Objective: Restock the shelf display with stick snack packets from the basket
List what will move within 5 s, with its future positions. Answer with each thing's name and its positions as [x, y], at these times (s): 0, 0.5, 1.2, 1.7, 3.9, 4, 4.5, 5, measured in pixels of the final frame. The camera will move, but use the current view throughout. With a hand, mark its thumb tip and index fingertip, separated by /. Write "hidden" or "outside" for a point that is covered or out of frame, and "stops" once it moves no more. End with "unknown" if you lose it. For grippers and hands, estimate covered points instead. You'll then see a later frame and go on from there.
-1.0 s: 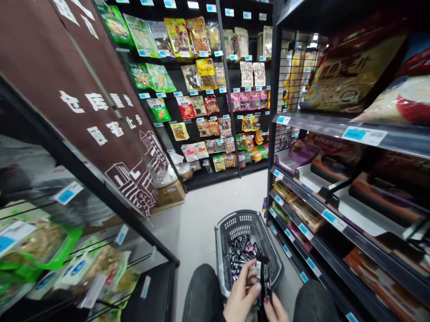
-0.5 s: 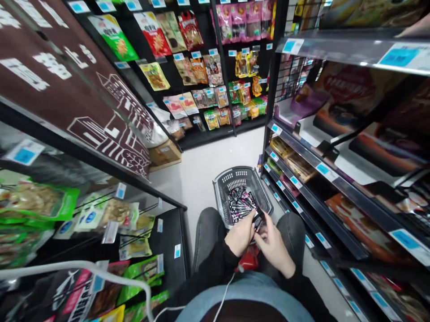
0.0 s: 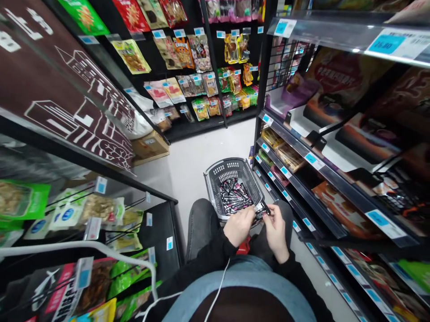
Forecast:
bunch of black stick packets: [259, 213] [258, 225] [261, 227] [266, 229] hidden hidden hidden hidden
bunch of black stick packets: hidden hidden hidden hidden hidden hidden [293, 208] [252, 209]
left hand: [254, 215]/[255, 212] [258, 225]/[259, 221] [250, 240]/[255, 230] [253, 239]/[254, 229] [239, 225]/[242, 219] [239, 225]/[242, 219] [255, 214]/[254, 197] [255, 210]/[252, 196]
right hand: [264, 213]/[264, 208] [266, 219]/[266, 218] [275, 210]/[275, 214] [282, 210]/[282, 213] [414, 185]/[419, 185] [416, 185]/[416, 184] [299, 205]/[295, 199] [259, 218]/[260, 217]

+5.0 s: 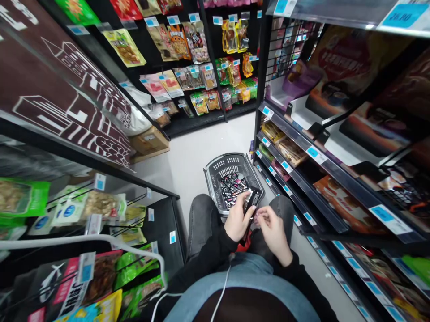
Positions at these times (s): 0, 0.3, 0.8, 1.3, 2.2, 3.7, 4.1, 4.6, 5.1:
bunch of black stick packets: [251, 205] [260, 209] [262, 210] [259, 234] [267, 215] [261, 227] [246, 208] hidden hidden
left hand: [253, 206]/[251, 192] [259, 216]/[264, 204] [258, 214]/[259, 214] [265, 220]/[261, 228] [250, 230]/[252, 226] [246, 253]/[258, 239] [239, 220]/[237, 217] [229, 207]/[229, 200] [241, 225]/[244, 217]
right hand: [257, 214]/[258, 213] [267, 206]/[266, 202] [272, 213]/[269, 210] [268, 215]/[271, 222] [286, 200]/[286, 207] [278, 202]/[279, 208] [280, 204]/[280, 203] [346, 201]/[344, 199] [414, 186]/[421, 182]

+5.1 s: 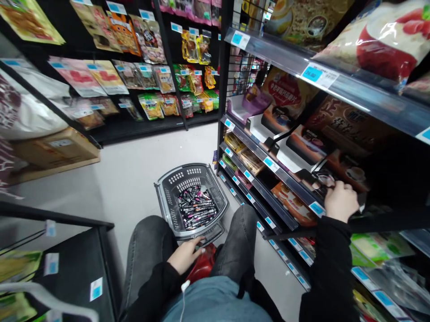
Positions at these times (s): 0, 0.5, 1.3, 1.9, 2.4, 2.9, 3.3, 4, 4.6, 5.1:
bunch of black stick packets: [327, 182] [235, 225] [225, 237] [225, 239] [222, 232] [223, 239] [226, 243] [200, 213] hidden hidden
left hand: [203, 248]/[206, 238] [226, 240]/[222, 211] [211, 251]/[215, 234] [212, 246]/[210, 248] [202, 237]/[203, 224] [219, 248]/[222, 240] [220, 260]/[226, 247] [194, 217]/[191, 218] [205, 250]/[208, 244] [211, 237]/[216, 229]
right hand: [332, 187]/[335, 184] [234, 234]/[226, 237] [246, 234]/[246, 228] [241, 236]/[247, 237] [243, 228]/[251, 224] [234, 232]/[237, 221] [245, 221]/[247, 215] [254, 217]/[252, 213] [331, 190]/[337, 186] unknown

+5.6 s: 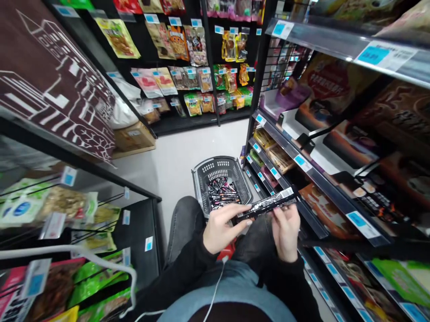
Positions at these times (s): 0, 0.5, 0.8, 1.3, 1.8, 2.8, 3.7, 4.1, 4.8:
bunch of black stick packets: [266, 205] [267, 215] [258, 221] [256, 230] [254, 229] [256, 240] [236, 201] hidden hidden
left hand: [250, 219]/[252, 208] [242, 226]/[249, 221] [241, 225]/[244, 219] [240, 218]/[239, 223] [237, 225]/[235, 218] [259, 255]/[251, 249] [223, 202]/[223, 202] [222, 210]/[221, 208] [233, 222]/[235, 216]
right hand: [275, 205]/[283, 191] [287, 216]/[289, 210] [280, 225]/[280, 220] [276, 236]/[276, 237] [278, 236]/[282, 231] [259, 209]/[260, 208] [268, 205]/[268, 203] [301, 220]/[300, 219] [392, 190]/[399, 189]

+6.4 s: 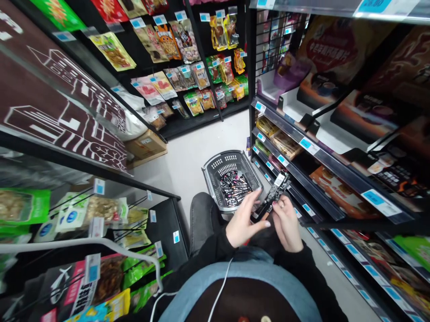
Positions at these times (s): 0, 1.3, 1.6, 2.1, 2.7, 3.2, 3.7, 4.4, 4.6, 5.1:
bunch of black stick packets: [271, 197] [263, 213] [262, 215] [265, 207] [257, 205] [254, 221] [260, 207] [262, 209] [262, 212] [265, 213]
left hand: [267, 221]/[261, 190] [253, 222]/[257, 213] [254, 219]/[255, 215] [259, 212]/[259, 211] [260, 213]/[255, 200] [258, 223]/[261, 221] [249, 222]/[253, 209] [248, 220]/[250, 211] [248, 221]/[252, 212] [255, 225]/[253, 231]
right hand: [273, 202]/[276, 198] [268, 216]/[270, 208] [271, 216]/[272, 203] [269, 212]/[270, 195] [264, 199]/[264, 192] [262, 193]/[261, 184] [273, 188]/[273, 183] [281, 186]/[281, 183] [279, 191]/[282, 184] [270, 199]/[276, 190]

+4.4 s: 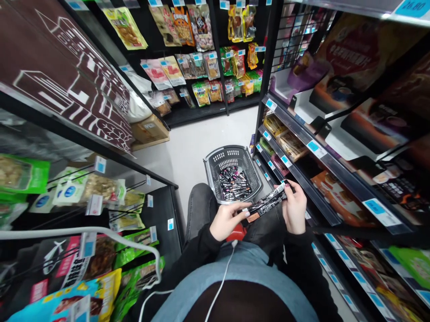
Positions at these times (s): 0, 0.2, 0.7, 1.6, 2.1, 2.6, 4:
bunch of black stick packets: [265, 205] [264, 207] [267, 209] [235, 185] hidden hidden hidden
bunch of black stick packets: hidden hidden hidden hidden hidden [392, 172] [270, 206]
left hand: [250, 214]/[252, 206] [250, 214]/[253, 207] [256, 219]/[253, 225] [230, 184]/[227, 181] [238, 211]/[241, 207] [237, 210]/[240, 204] [264, 211]/[265, 218]
right hand: [286, 184]/[286, 181] [284, 188]/[287, 182] [274, 196]/[281, 188] [300, 200]/[295, 201] [386, 180]/[396, 176] [399, 174]/[406, 175] [283, 197]/[280, 194]

